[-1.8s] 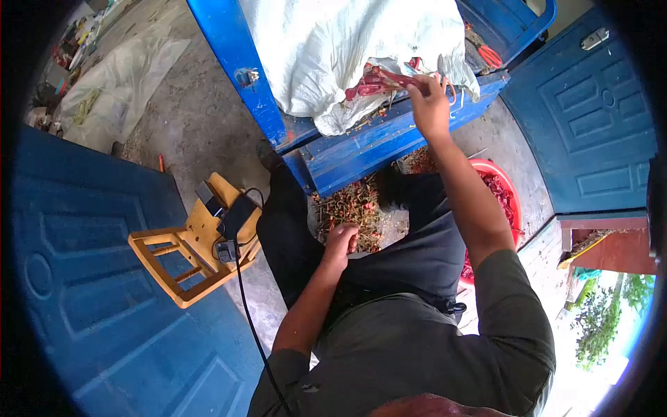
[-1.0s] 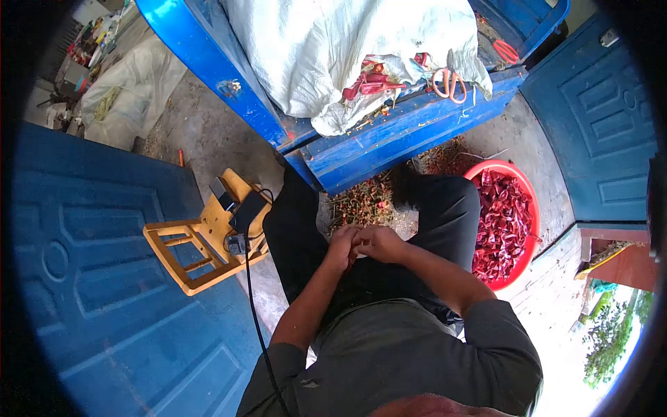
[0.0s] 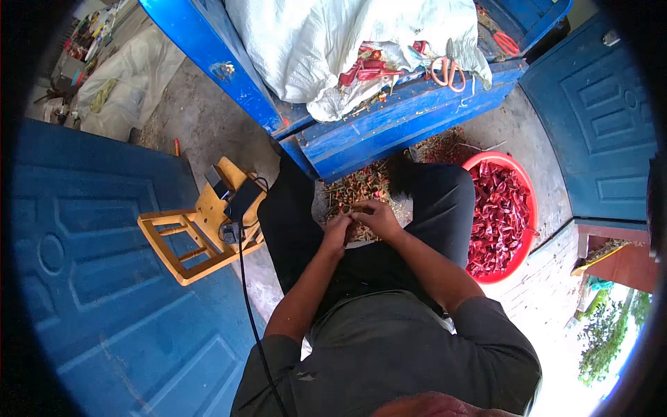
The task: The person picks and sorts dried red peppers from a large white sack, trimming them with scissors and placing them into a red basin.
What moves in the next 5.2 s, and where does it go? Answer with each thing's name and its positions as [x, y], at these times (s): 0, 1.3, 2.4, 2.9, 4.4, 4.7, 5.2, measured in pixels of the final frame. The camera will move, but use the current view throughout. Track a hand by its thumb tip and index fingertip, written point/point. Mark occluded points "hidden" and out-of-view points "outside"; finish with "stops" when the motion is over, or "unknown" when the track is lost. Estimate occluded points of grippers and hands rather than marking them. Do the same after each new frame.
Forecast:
dried red pepper: [350, 224] [365, 205] [404, 196] hidden hidden hidden hidden
dried red pepper: hidden hidden hidden hidden [357, 220] [346, 231] [351, 225]
left hand: [347, 213]/[354, 217] [361, 203]/[365, 207] [363, 214]/[367, 215] [360, 215]/[363, 214] [352, 214]/[357, 213] [347, 210]/[354, 209] [345, 212]/[350, 216]
right hand: [355, 212]/[355, 211] [374, 189]/[370, 194] [415, 188]/[416, 182] [447, 149]/[451, 138] [367, 212]/[367, 215] [353, 220]/[349, 220] [351, 213]/[351, 213]

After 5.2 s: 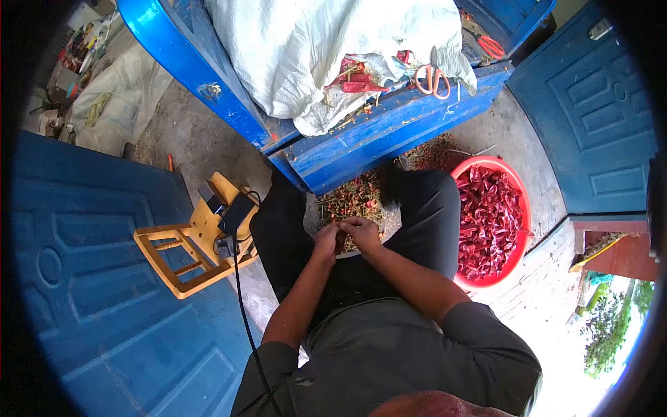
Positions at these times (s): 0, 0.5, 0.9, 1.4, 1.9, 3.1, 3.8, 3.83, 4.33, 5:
dried red pepper: [342, 236] [340, 241] [342, 236] [349, 225] [357, 221] [346, 214] [464, 187] [475, 193] hidden hidden
dried red pepper: [360, 88] [360, 88] [360, 88] [360, 88] [360, 88] [360, 88] [360, 88] [360, 88] [357, 87] [365, 151]
left hand: [336, 223]/[341, 227] [338, 227]/[342, 225] [345, 228]/[351, 223] [349, 228]/[353, 224] [361, 223]/[363, 223] [342, 220]/[345, 216] [349, 223]/[351, 219] [350, 222]/[352, 219] [342, 225]/[344, 222] [341, 224]/[343, 221]
right hand: [342, 224]/[342, 224] [339, 224]/[338, 225] [347, 220]/[346, 217] [354, 215]/[353, 217] [365, 213]/[367, 210] [383, 202]/[381, 197] [475, 193]/[480, 186] [482, 197]/[489, 191] [369, 100]/[370, 86] [357, 134]/[358, 131]

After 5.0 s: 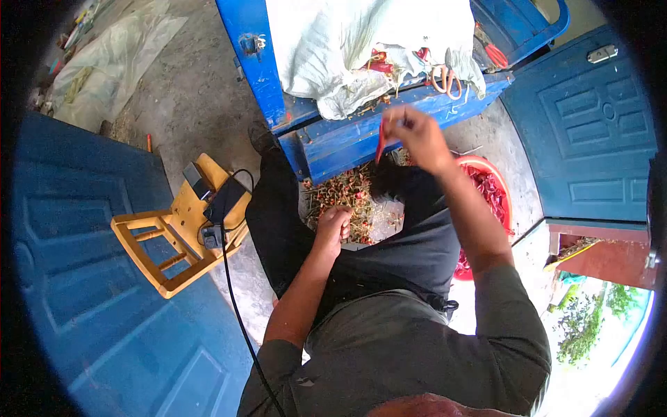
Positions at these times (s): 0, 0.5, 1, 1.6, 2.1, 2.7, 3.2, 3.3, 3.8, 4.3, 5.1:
dried red pepper: [381, 141] [340, 242] [341, 225] [344, 228] [351, 221] [357, 204] [352, 211] [352, 212] [356, 208] [362, 200] [354, 215]
left hand: [349, 215]/[350, 211] [338, 210]/[344, 209] [343, 207]/[349, 210] [350, 214]/[353, 213] [355, 215]/[360, 218] [359, 204]/[365, 204] [350, 211]/[358, 212] [348, 212]/[356, 213] [357, 207]/[362, 209] [356, 197]/[364, 195] [355, 207]/[361, 206]
right hand: [389, 123]/[387, 119] [347, 234]/[345, 226] [351, 213]/[354, 207] [358, 208]/[350, 205] [357, 211]/[354, 211] [374, 190]/[376, 191] [366, 206]/[368, 201] [363, 207]/[363, 202] [369, 202]/[373, 201] [379, 184]/[374, 186] [379, 205]/[377, 207]

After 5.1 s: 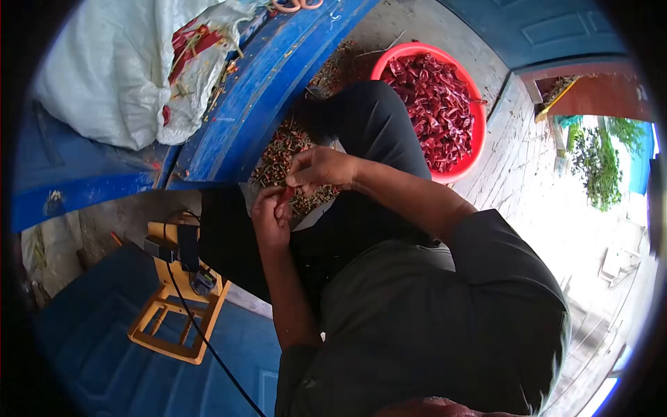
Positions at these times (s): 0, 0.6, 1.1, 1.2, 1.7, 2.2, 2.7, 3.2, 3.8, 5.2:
dried red pepper: [287, 195] [263, 202] [273, 203] [274, 204] [302, 192] [292, 216] [379, 111] hidden hidden hidden
dried red pepper: [203, 44] [203, 44] [203, 44] [203, 44] [203, 44] [203, 44] [203, 44] [203, 44] [240, 49] [282, 200]
left hand: [273, 196]/[278, 190] [252, 205]/[254, 202] [258, 204]/[260, 202] [268, 203]/[271, 201] [287, 194]/[295, 190] [289, 204]/[295, 201] [278, 201]/[284, 204] [270, 202]/[276, 206] [266, 200]/[271, 207] [273, 200]/[282, 198]
right hand: [289, 182]/[292, 182] [315, 197]/[312, 198] [293, 189]/[284, 168] [284, 206]/[276, 190] [328, 185]/[324, 176] [299, 218]/[291, 210] [400, 120]/[400, 114] [248, 46]/[251, 28] [253, 55]/[247, 44] [280, 189]/[277, 183]

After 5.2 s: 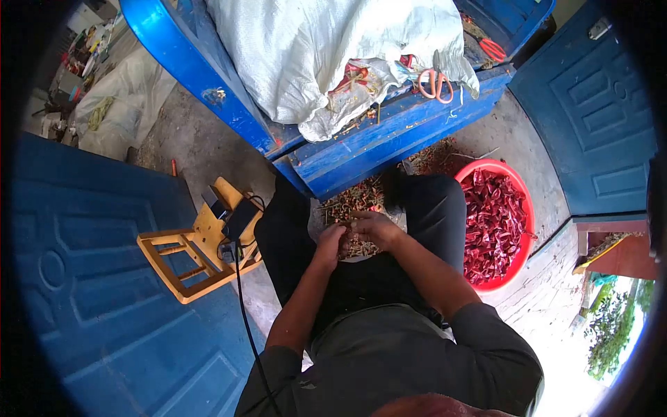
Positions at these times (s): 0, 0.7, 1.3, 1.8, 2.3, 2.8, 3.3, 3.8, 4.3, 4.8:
dried red pepper: [347, 231] [349, 228] [353, 219] [340, 223] [350, 226] [480, 184] hidden hidden hidden hidden
dried red pepper: hidden hidden hidden hidden hidden hidden hidden [356, 105] [340, 110] [368, 206]
right hand: [354, 221]/[351, 217] [353, 211]/[351, 216] [356, 206]/[359, 207] [375, 208]/[373, 200] [356, 229]/[353, 220] [484, 191]/[492, 180] [350, 82]/[345, 72] [375, 101]/[381, 97] [357, 112]/[360, 110] [387, 201]/[383, 200]

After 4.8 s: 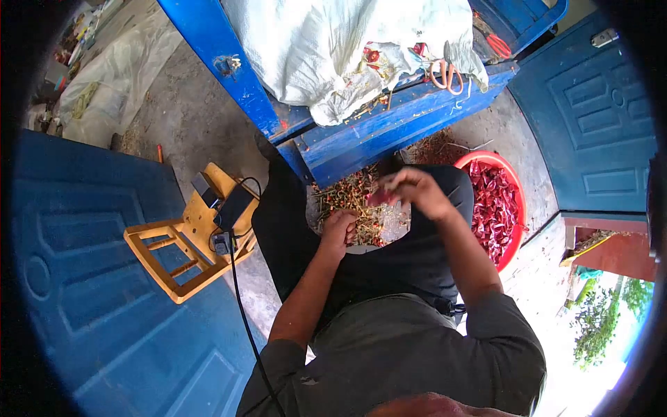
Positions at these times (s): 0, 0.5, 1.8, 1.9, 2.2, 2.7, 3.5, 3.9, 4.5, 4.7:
dried red pepper: [379, 196] [351, 239] [350, 228] [352, 228] [349, 221] [355, 216] [369, 207] [381, 193] [381, 194] [359, 204]
left hand: [353, 217]/[356, 216] [349, 218]/[352, 215] [347, 217]/[355, 216] [346, 216]/[355, 215] [344, 212]/[353, 213] [348, 215]/[354, 214] [361, 206]/[365, 209] [372, 194]/[377, 192] [372, 195]/[373, 192] [351, 203]/[352, 199]
right hand: [399, 191]/[396, 189] [365, 246]/[358, 236] [355, 222]/[359, 221] [354, 220]/[360, 220] [353, 215]/[360, 214] [361, 203]/[357, 207] [373, 190]/[369, 198] [391, 177]/[383, 183] [391, 178]/[383, 183] [398, 176]/[398, 182]

